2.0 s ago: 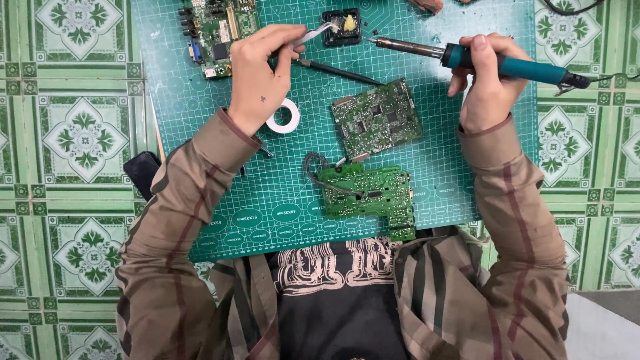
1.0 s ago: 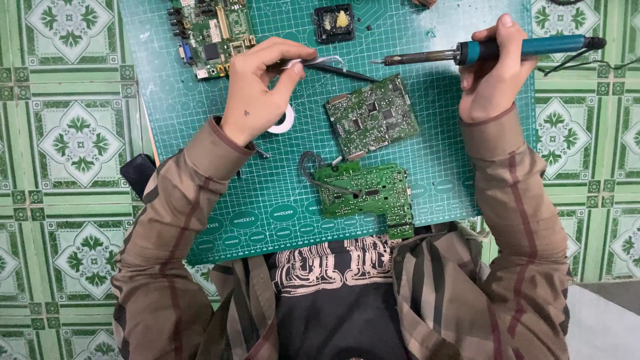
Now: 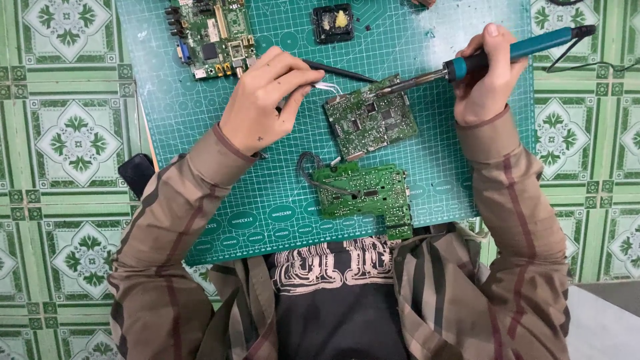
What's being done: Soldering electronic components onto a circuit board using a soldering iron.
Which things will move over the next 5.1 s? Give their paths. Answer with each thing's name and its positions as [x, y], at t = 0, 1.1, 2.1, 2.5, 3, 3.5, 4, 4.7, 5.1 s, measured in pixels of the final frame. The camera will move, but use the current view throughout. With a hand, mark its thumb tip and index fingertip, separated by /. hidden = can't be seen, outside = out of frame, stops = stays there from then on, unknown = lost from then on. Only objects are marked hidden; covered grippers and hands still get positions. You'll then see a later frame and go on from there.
teal soldering iron: [474, 63] [450, 74] [446, 75] [447, 74] [447, 73] stops
left hand: [312, 85]/[322, 78] [304, 95]/[315, 95] [300, 95]/[313, 96] [301, 97]/[312, 99] [305, 99]/[316, 99] [302, 98]/[312, 98] [302, 97]/[312, 98] [303, 95]/[312, 96] [307, 100]/[313, 100]
right hand: [497, 34]/[486, 34] [457, 49]/[447, 65] [447, 53]/[442, 64] [450, 50]/[444, 64] [451, 49]/[443, 62] [451, 50]/[442, 65] [438, 57]/[437, 66] stops

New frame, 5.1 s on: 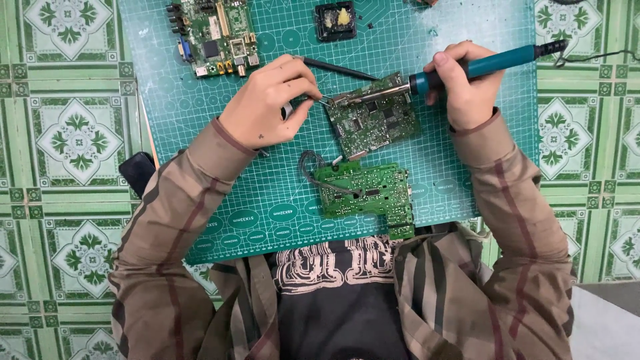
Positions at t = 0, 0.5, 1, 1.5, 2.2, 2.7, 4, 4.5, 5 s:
left hand: [308, 100]/[315, 100] [311, 96]/[326, 89] [308, 86]/[324, 92] [306, 85]/[326, 89] [310, 88]/[327, 94] [311, 82]/[324, 91] stops

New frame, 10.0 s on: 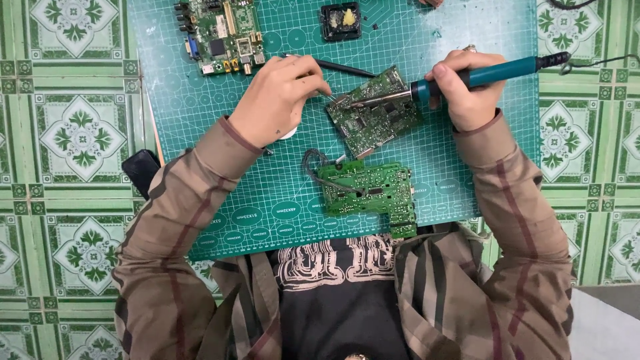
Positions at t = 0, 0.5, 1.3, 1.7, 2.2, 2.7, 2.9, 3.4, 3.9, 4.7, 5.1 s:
right hand: [436, 68]/[435, 79] [436, 70]/[436, 81] [435, 70]/[436, 79] [434, 72]/[435, 81] [434, 73]/[434, 80] [434, 71]/[434, 79] [433, 72]/[435, 79] [439, 67]/[438, 77] [431, 64]/[433, 72] [436, 59]/[436, 69] [448, 54]/[448, 63]

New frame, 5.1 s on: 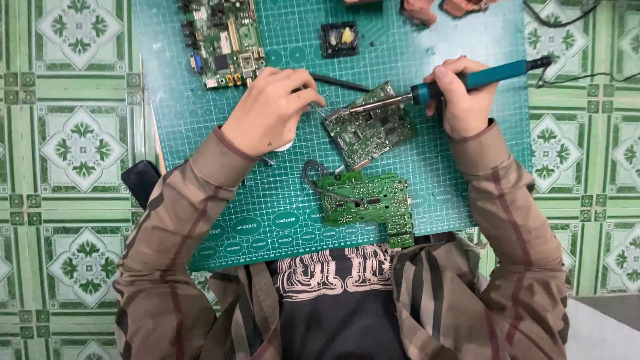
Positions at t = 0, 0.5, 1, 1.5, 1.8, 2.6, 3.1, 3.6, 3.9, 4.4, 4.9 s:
metal tweezers: [314, 107] [315, 99] [314, 96] [312, 92] [312, 93] [318, 105] stops
left hand: [305, 102]/[319, 107] [307, 97]/[323, 98] [307, 95]/[322, 93] [306, 91]/[319, 89] [306, 91]/[319, 88] [308, 100]/[322, 107] stops
right hand: [440, 71]/[440, 79] [445, 66]/[444, 76] [448, 67]/[446, 76] [441, 70]/[442, 78] [444, 68]/[445, 79] [425, 78]/[428, 87] stops

